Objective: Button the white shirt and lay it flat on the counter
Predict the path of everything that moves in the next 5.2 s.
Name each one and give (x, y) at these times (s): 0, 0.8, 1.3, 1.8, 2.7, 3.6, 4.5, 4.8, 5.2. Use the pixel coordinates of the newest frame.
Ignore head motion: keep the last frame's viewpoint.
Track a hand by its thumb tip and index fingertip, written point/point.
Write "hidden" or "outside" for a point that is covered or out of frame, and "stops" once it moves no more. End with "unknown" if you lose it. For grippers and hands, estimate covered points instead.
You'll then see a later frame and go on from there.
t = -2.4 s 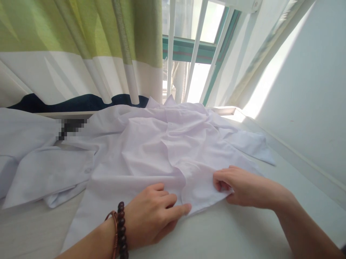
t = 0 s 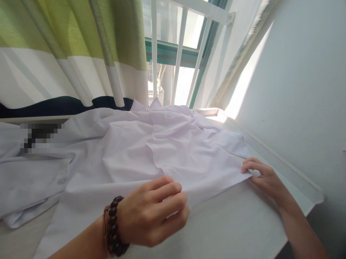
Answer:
white button-up shirt: (154, 158) (155, 158) (155, 158) (154, 158) (155, 156) (155, 165) (155, 171) (153, 174) (156, 170)
left hand: (184, 207)/(185, 212) (177, 199)/(180, 203) (174, 198)/(177, 201) (179, 203)/(182, 206) (185, 203)/(184, 201) (167, 213)/(177, 194) (146, 190)/(148, 167) (141, 167)/(144, 155) (144, 166)/(142, 149)
right hand: (248, 175)/(245, 175) (242, 174)/(239, 176) (243, 175)/(239, 174) (247, 169)/(237, 172) (216, 167)/(211, 153) (183, 170)/(180, 153) (170, 176)/(168, 157) (167, 171)/(169, 159) (166, 152)/(166, 139)

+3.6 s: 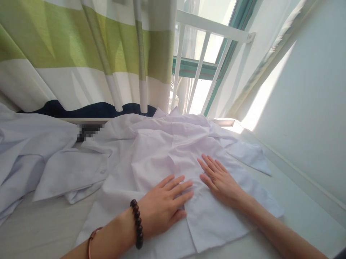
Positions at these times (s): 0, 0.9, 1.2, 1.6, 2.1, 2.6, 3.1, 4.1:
white button-up shirt: (175, 166) (174, 172) stops
left hand: (187, 211)/(196, 196) (168, 187)/(168, 167) (166, 166)/(167, 156) (165, 166)/(163, 151) (168, 143)/(165, 133) (168, 147)/(164, 137) (168, 147)/(164, 138) (167, 147)/(162, 141)
right hand: (201, 174)/(198, 158) (188, 178)/(186, 161) (187, 173)/(188, 162) (184, 156)/(183, 144) (177, 142)/(179, 133) (176, 145)/(178, 135) (176, 145)/(178, 138) (176, 144)/(181, 142)

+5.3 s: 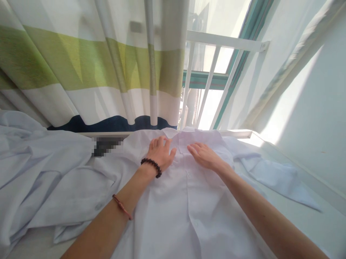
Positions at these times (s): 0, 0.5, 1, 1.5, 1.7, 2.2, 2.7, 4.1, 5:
white button-up shirt: (188, 189) (186, 180) (187, 185) (187, 183) (187, 182) (186, 179) (186, 180) (186, 179) (186, 185)
left hand: (173, 148)/(171, 141) (177, 148)/(175, 138) (178, 152)/(174, 142) (178, 149)/(173, 136) (178, 148)/(173, 135) (176, 141)/(173, 130) (175, 144)/(173, 132) (178, 135)/(179, 130) (179, 148)/(181, 145)
right hand: (188, 148)/(188, 147) (186, 138)/(186, 131) (184, 147)/(185, 142) (182, 145)/(184, 134) (183, 143)/(184, 132) (183, 140)/(185, 129) (185, 142)/(187, 130) (180, 156)/(178, 152) (182, 171)/(189, 172)

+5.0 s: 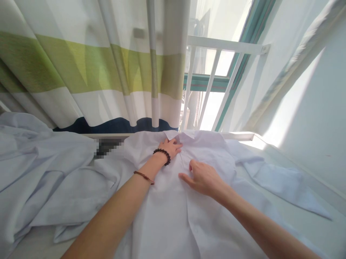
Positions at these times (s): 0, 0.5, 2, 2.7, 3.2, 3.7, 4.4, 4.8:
white button-up shirt: (187, 187) (187, 189) (188, 188) (185, 187) (186, 189) (186, 187) (185, 189) (188, 180)
left hand: (180, 149)/(182, 147) (187, 154)/(181, 157) (185, 156)/(180, 145) (187, 159)/(188, 150) (182, 158)/(179, 155) (186, 162)/(183, 159) (189, 177)/(188, 164) (188, 160)/(186, 150)
right hand: (182, 173)/(190, 174) (190, 179)/(192, 186) (190, 177)/(191, 180) (186, 196)/(194, 201) (187, 203)/(192, 212) (189, 208)/(191, 217) (199, 192)/(194, 175) (195, 169)/(192, 158)

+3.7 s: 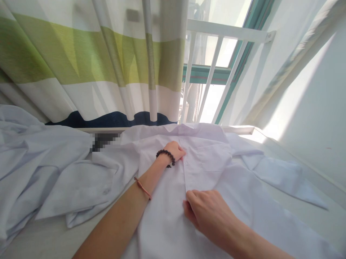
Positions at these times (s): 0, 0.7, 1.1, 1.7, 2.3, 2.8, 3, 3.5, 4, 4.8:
white button-up shirt: (185, 181) (185, 182) (187, 174) (188, 177) (187, 177) (189, 179) (189, 180) (193, 178) (194, 173) (196, 172)
left hand: (185, 156)/(182, 153) (188, 170)/(188, 158) (187, 154)/(186, 144) (190, 162)/(189, 157) (188, 162)/(188, 151) (188, 163)/(185, 151) (187, 164)/(183, 155) (191, 173)/(184, 156) (187, 174)/(188, 159) (196, 164)/(193, 151)
right hand: (189, 200)/(190, 210) (199, 185)/(194, 169) (195, 163)/(192, 152) (199, 211)/(203, 210) (200, 212)/(202, 222) (202, 215)/(208, 229) (201, 217)/(205, 225) (203, 185)/(199, 166) (200, 170)/(198, 157) (214, 198)/(204, 187)

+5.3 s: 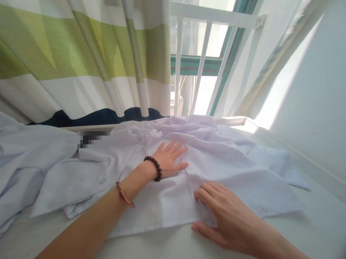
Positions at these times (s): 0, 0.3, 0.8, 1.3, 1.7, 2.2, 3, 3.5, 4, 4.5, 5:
white button-up shirt: (185, 164) (185, 165) (184, 168) (183, 168) (182, 168) (179, 171) (180, 173) (184, 172) stops
left hand: (187, 162)/(187, 148) (172, 185)/(169, 183) (136, 221)/(154, 216) (143, 221)/(150, 224) (145, 220)/(152, 224) (131, 250)/(164, 244) (178, 237)/(180, 243) (173, 233)/(174, 244) (177, 248)/(176, 255) (188, 236)/(182, 220) (182, 236)/(187, 196)
right hand: (195, 222)/(195, 208) (196, 220)/(195, 216) (197, 211)/(199, 219) (197, 212)/(196, 221) (204, 215)/(200, 220) (198, 227)/(197, 220) (189, 164)/(184, 152) (184, 154)/(182, 143) (191, 144)/(189, 146) (189, 148)/(186, 137) (186, 156)/(186, 144)

